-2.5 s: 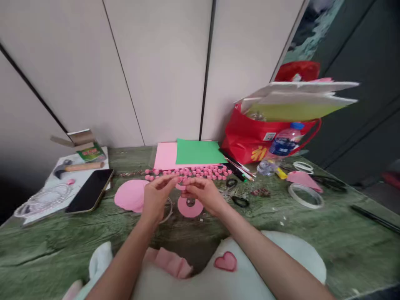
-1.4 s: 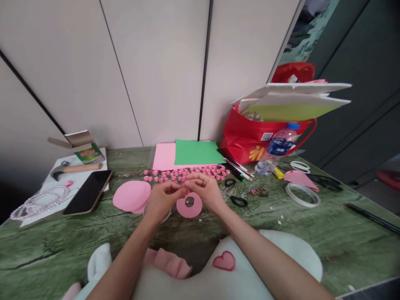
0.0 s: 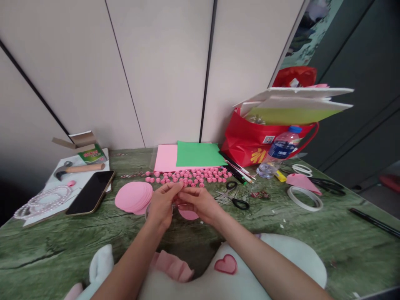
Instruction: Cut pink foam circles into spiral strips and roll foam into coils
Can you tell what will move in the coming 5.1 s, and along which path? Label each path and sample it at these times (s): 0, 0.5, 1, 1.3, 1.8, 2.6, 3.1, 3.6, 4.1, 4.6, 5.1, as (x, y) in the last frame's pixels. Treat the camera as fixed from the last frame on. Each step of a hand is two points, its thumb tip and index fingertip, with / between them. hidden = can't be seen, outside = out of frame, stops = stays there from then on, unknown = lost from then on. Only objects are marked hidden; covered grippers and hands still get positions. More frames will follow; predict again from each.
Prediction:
small pink foam coil: (180, 191) (181, 192) (183, 189) (183, 187) (185, 186) (184, 185) (184, 186) (188, 182) (187, 185) stops
left hand: (184, 182)/(183, 186) (185, 183)/(182, 179) (185, 184)/(184, 180) (185, 184)/(184, 180) (185, 183)/(184, 180) (185, 182)/(183, 180) (185, 182)/(184, 180) (186, 187)/(189, 179) (186, 186)/(190, 180) (184, 189)/(187, 172) (185, 189)/(187, 173)
right hand: (180, 194)/(177, 193) (182, 191)/(180, 193) (186, 186)/(185, 188) (186, 187)/(184, 186) (186, 186)/(185, 185) (186, 185)/(184, 187) (186, 185)/(184, 187) (189, 186)/(190, 189) stops

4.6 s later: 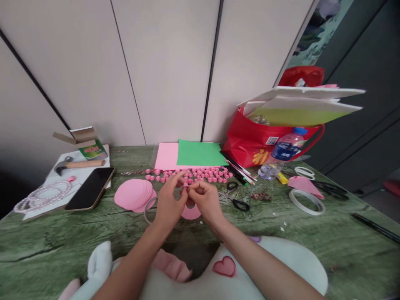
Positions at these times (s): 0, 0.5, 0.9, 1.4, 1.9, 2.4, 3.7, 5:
small pink foam coil: (186, 185) (186, 186) (185, 186) (184, 186) (186, 188) (186, 188) (168, 177) (139, 169)
thin white tape roll: (154, 211) (154, 211) (154, 211) (154, 211) (154, 211) (154, 211) (162, 217) (156, 184)
left hand: (184, 190)/(187, 173) (184, 190)/(187, 174) (183, 189)/(185, 175) (184, 189)/(186, 182) (184, 191)/(190, 184) (187, 189)/(190, 182) (169, 179)/(171, 172) (142, 169)/(138, 163)
right hand: (186, 189)/(188, 193) (187, 189)/(188, 193) (186, 189)/(188, 193) (186, 189)/(188, 193) (188, 191)/(187, 193) (189, 192)/(189, 194) (171, 223)/(168, 219) (239, 204)/(229, 198)

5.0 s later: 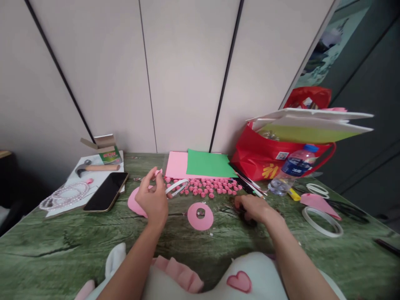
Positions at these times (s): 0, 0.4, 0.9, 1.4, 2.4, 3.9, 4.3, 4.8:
small pink foam coil: (159, 172) (160, 172) (175, 176) (168, 174) (172, 175) (188, 188) (193, 189) (202, 195)
thin white tape roll: (176, 187) (176, 187) (186, 190) (181, 189) (184, 190) (188, 208) stops
small black-handled scissors: (242, 211) (211, 198) (208, 202) (209, 201) (203, 201) (242, 211) (244, 208) (244, 208)
left hand: (162, 173)/(158, 167) (161, 175)/(158, 168) (175, 182)/(177, 172) (169, 179)/(168, 170) (172, 180)/(171, 170) (193, 189)/(192, 183) (197, 193)/(196, 188) (208, 199)/(207, 193)
right hand: (251, 216)/(240, 209) (210, 208)/(206, 188) (198, 209)/(198, 194) (202, 205)/(204, 191) (198, 207)/(198, 200) (227, 207)/(226, 211) (223, 201)/(225, 206) (208, 198)/(207, 202)

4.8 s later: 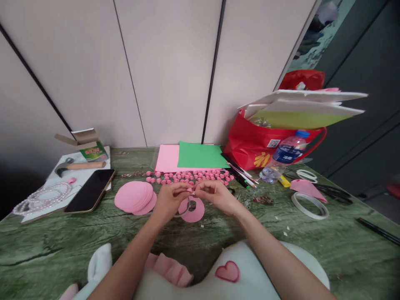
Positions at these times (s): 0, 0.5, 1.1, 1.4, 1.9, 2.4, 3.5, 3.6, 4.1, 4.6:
small pink foam coil: (190, 190) (191, 185) (190, 183) (191, 182) (185, 178) (178, 180) (185, 186) stops
left hand: (195, 193)/(195, 188) (193, 188)/(192, 183) (193, 186)/(192, 181) (193, 186)/(191, 180) (184, 182)/(184, 175) (179, 182)/(180, 175) (183, 187)/(190, 184) stops
right hand: (196, 193)/(196, 196) (195, 188)/(194, 188) (195, 185)/(193, 187) (195, 184)/(194, 185) (188, 180)/(190, 183) (181, 181)/(186, 180) (189, 187)/(185, 192) stops

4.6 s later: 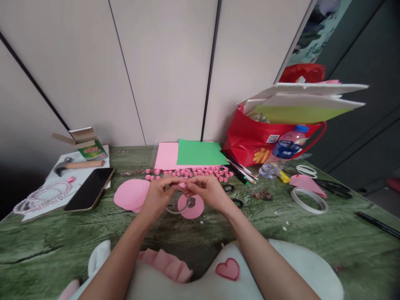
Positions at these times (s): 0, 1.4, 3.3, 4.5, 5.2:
thin white tape roll: (177, 201) (177, 201) (177, 201) (177, 201) (159, 211)
left hand: (181, 186)/(186, 183) (182, 188)/(184, 184) (111, 182)/(105, 179) (134, 175)/(130, 169) (155, 195)/(164, 186)

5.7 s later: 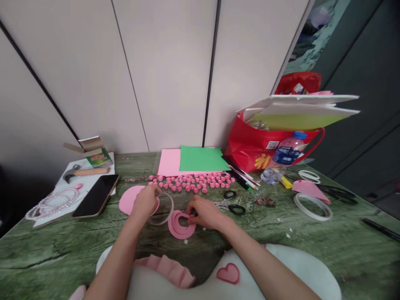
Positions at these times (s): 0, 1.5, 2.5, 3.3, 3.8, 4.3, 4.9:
pink foam circle cut into a spiral: (182, 224) (177, 203) (122, 215) (130, 220) (116, 253) (147, 227) (160, 219)
thin white tape roll: (160, 208) (160, 220) stops
left hand: (154, 200)/(161, 197) (180, 186)/(176, 193) (123, 168)/(119, 167) (137, 169)/(138, 167) (156, 172)/(158, 174) (177, 181)/(177, 183) (171, 177)/(172, 177)
right hand: (189, 223)/(189, 214) (214, 201)/(211, 198) (182, 218)/(176, 225) (188, 233)/(181, 234) unknown

